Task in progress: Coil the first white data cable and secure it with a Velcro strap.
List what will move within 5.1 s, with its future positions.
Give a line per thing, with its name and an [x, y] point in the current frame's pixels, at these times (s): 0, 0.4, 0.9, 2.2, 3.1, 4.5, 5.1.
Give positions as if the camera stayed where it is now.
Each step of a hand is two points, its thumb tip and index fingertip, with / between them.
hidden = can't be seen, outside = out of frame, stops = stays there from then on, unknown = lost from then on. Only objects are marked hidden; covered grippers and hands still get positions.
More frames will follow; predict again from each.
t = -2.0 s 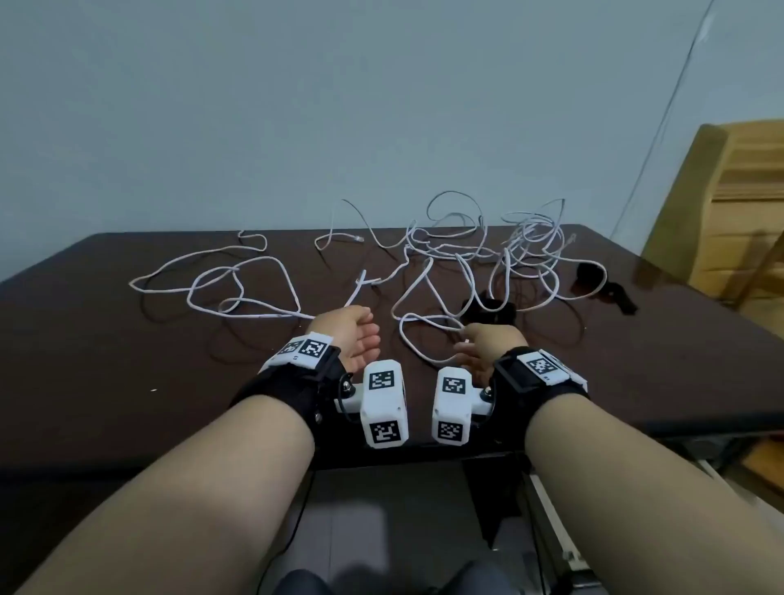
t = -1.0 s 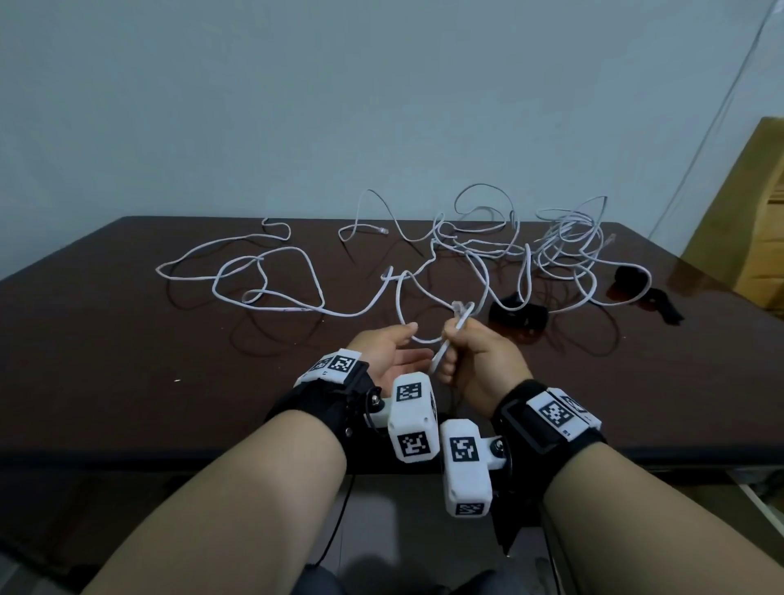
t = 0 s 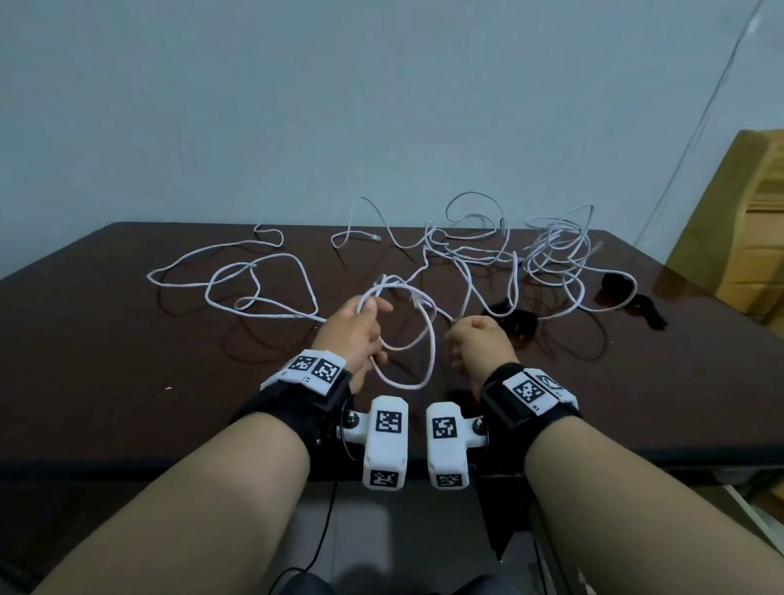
white data cable: [416, 307] [391, 304] [375, 301] [374, 322] [369, 322] [271, 247] [309, 236]
left hand: [370, 302]/[390, 311] [348, 294]/[370, 301] [371, 320]/[385, 316] [400, 320]/[378, 335] [372, 336]/[369, 351] [218, 255]/[244, 258] [289, 239]/[300, 247]
right hand: [446, 334]/[452, 331] [415, 313]/[409, 325] [397, 320]/[388, 322] [354, 349]/[374, 341] [374, 324]/[381, 323] [355, 360]/[373, 377] [349, 332]/[369, 357]

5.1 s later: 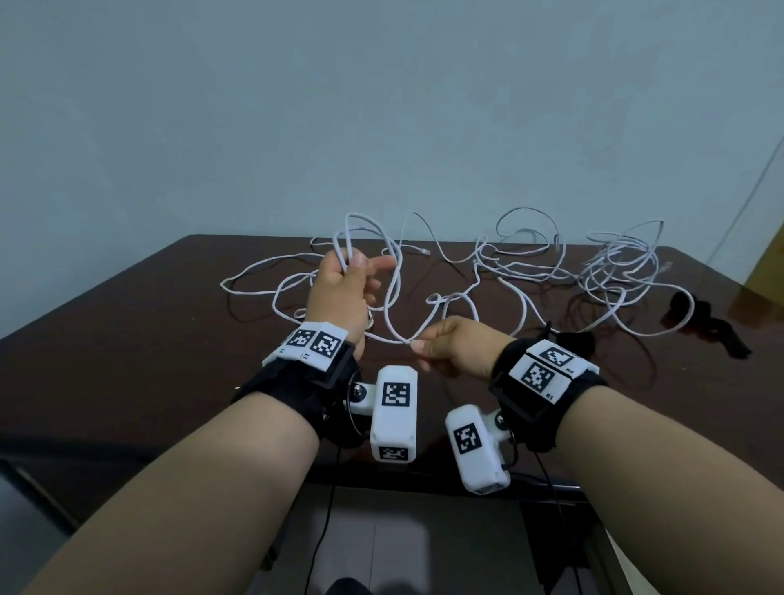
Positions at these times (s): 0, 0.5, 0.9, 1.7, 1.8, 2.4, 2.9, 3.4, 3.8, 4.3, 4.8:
white data cable: [374, 252] [390, 264] [396, 295] [405, 261] [393, 258] [372, 289] [383, 291] [401, 304] [390, 305] [345, 285] [396, 315]
left hand: [354, 254]/[364, 261] [392, 276]/[397, 284] [403, 304]/[400, 317] [378, 229]/[396, 261] [358, 230]/[402, 237] [365, 250]/[364, 227] [413, 302]/[404, 264] [414, 299]/[440, 319] [429, 330]/[429, 269] [388, 293]/[346, 230] [429, 328]/[424, 292]
right hand: [407, 345]/[427, 371] [402, 357]/[430, 377] [409, 318]/[437, 323] [442, 306]/[440, 336] [430, 323]/[430, 355] [411, 367]/[415, 363] [437, 351]/[431, 347] [428, 288]/[441, 298] [441, 309]/[445, 322] [430, 377]/[421, 378] [423, 349]/[434, 343]

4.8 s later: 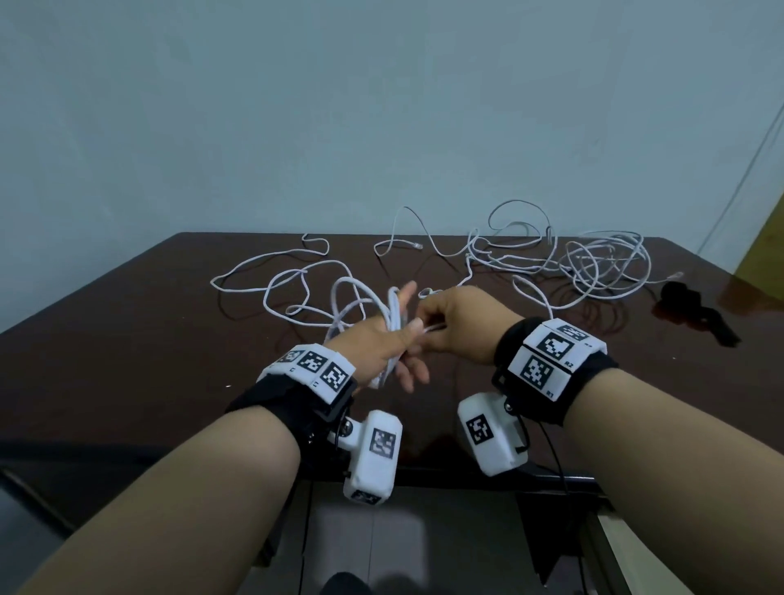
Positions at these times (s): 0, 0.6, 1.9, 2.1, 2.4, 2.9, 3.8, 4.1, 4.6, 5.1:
white data cable: [386, 309] [393, 279] [377, 313] [402, 329] [401, 311] [381, 298] [393, 326] [396, 318] [374, 300] [352, 296]
left hand: [420, 322]/[414, 286] [406, 299]/[434, 270] [432, 324]/[398, 282] [435, 367]/[438, 350] [429, 341]/[452, 345] [419, 306]/[409, 237] [433, 356]/[423, 367] [420, 340]/[434, 351] [417, 321]/[414, 244] [400, 310]/[354, 247]
right hand: [414, 344]/[425, 337] [464, 312]/[458, 310] [423, 345]/[433, 340] [441, 328]/[439, 323] [437, 317]/[441, 320] [423, 377]/[428, 368] [435, 320]/[433, 318] [439, 305]/[435, 311] [435, 349]/[432, 351] [426, 360]/[426, 360]

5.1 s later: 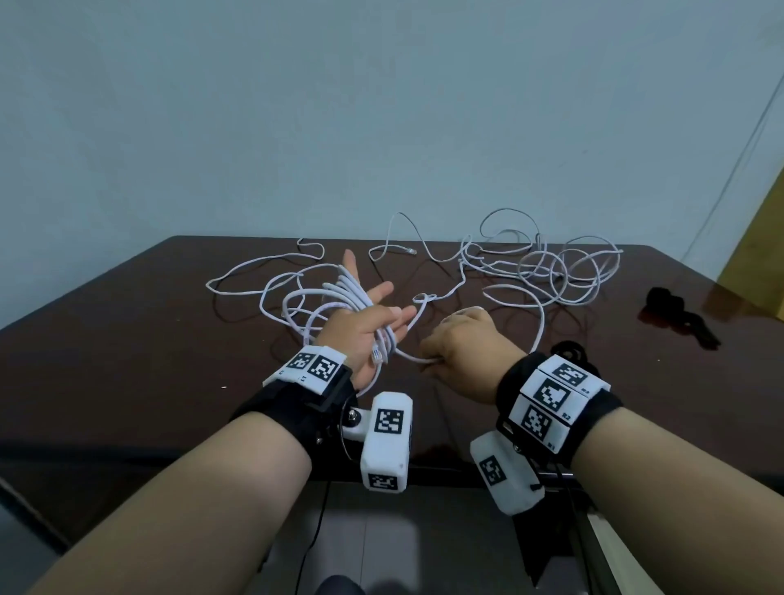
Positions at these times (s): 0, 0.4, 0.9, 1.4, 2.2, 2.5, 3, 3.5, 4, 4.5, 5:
white data cable: [349, 298] [370, 306] [405, 330] [395, 329] [353, 292] [376, 309] [392, 327] [396, 309] [370, 297] [359, 300] [396, 320]
left hand: [396, 311]/[352, 250] [430, 351]/[417, 281] [440, 364]/[436, 372] [434, 343]/[433, 357] [400, 302]/[378, 243] [424, 345]/[438, 337] [437, 358]/[413, 389] [425, 330]/[428, 328] [403, 297]/[399, 251] [417, 315]/[420, 289] [434, 363]/[414, 380]
right hand: [422, 361]/[421, 361] [414, 353]/[422, 345] [445, 308]/[434, 304] [434, 314]/[433, 311] [403, 384]/[409, 379] [417, 363]/[417, 356] [440, 319]/[438, 302] [455, 316]/[449, 312] [421, 373]/[419, 365] [440, 359]/[433, 362] [441, 305]/[427, 290]

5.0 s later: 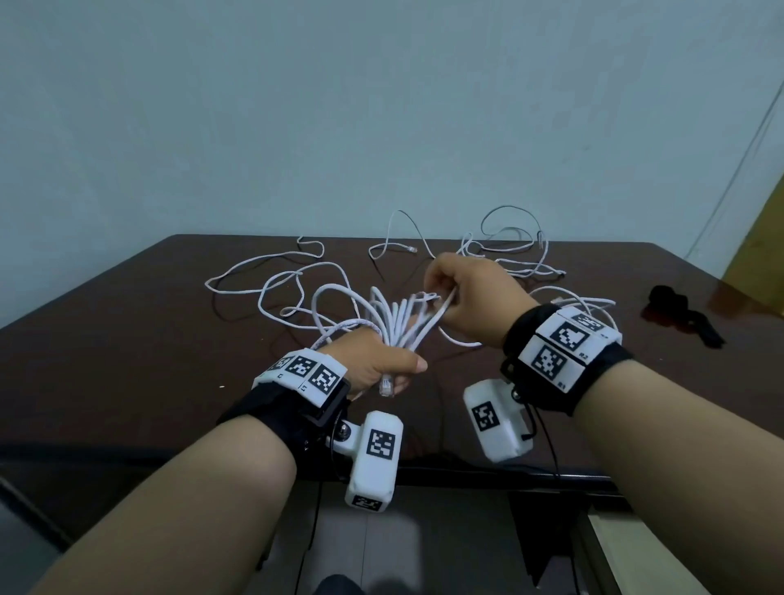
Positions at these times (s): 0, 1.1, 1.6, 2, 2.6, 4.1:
white data cable: [392, 319] [315, 284] [291, 295] [292, 297] [297, 298] [346, 288]
left hand: [431, 363]/[410, 381] [325, 275]/[330, 292] [322, 275]/[333, 300] [328, 282]/[345, 300] [338, 280]/[348, 332] [340, 263]/[348, 286]
right hand: [438, 304]/[424, 289] [454, 304]/[454, 307] [400, 426]/[401, 391] [399, 400]/[397, 366] [397, 343]/[383, 346] [407, 296]/[419, 334]

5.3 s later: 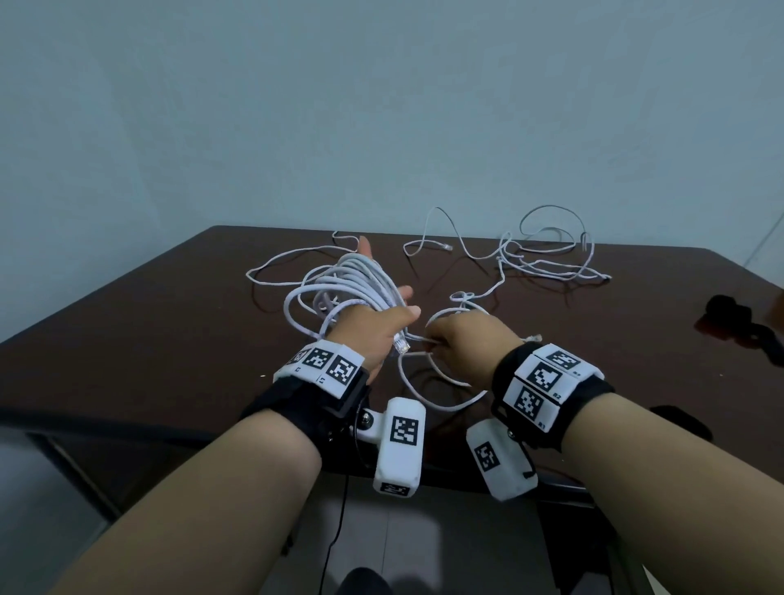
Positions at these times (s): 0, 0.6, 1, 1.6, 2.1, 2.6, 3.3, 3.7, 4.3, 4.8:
white data cable: [359, 286] [368, 305] [370, 303] [396, 307] [356, 275] [363, 310] [400, 305] [380, 305] [374, 305] [358, 310]
left hand: [421, 307]/[416, 261] [424, 334]/[413, 363] [395, 305]/[407, 318] [444, 329]/[441, 256] [398, 274]/[346, 220] [422, 346]/[424, 292] [424, 316]/[425, 327] [408, 304]/[409, 246] [427, 323]/[383, 246] [420, 335]/[421, 267]
right hand: [434, 343]/[428, 347] [460, 311]/[448, 295] [460, 291]/[461, 295] [450, 328]/[440, 315] [445, 361]/[438, 366] [443, 320]/[423, 320] [455, 306]/[468, 313] [454, 323]/[451, 322] [426, 348]/[423, 335] [453, 330]/[448, 331]

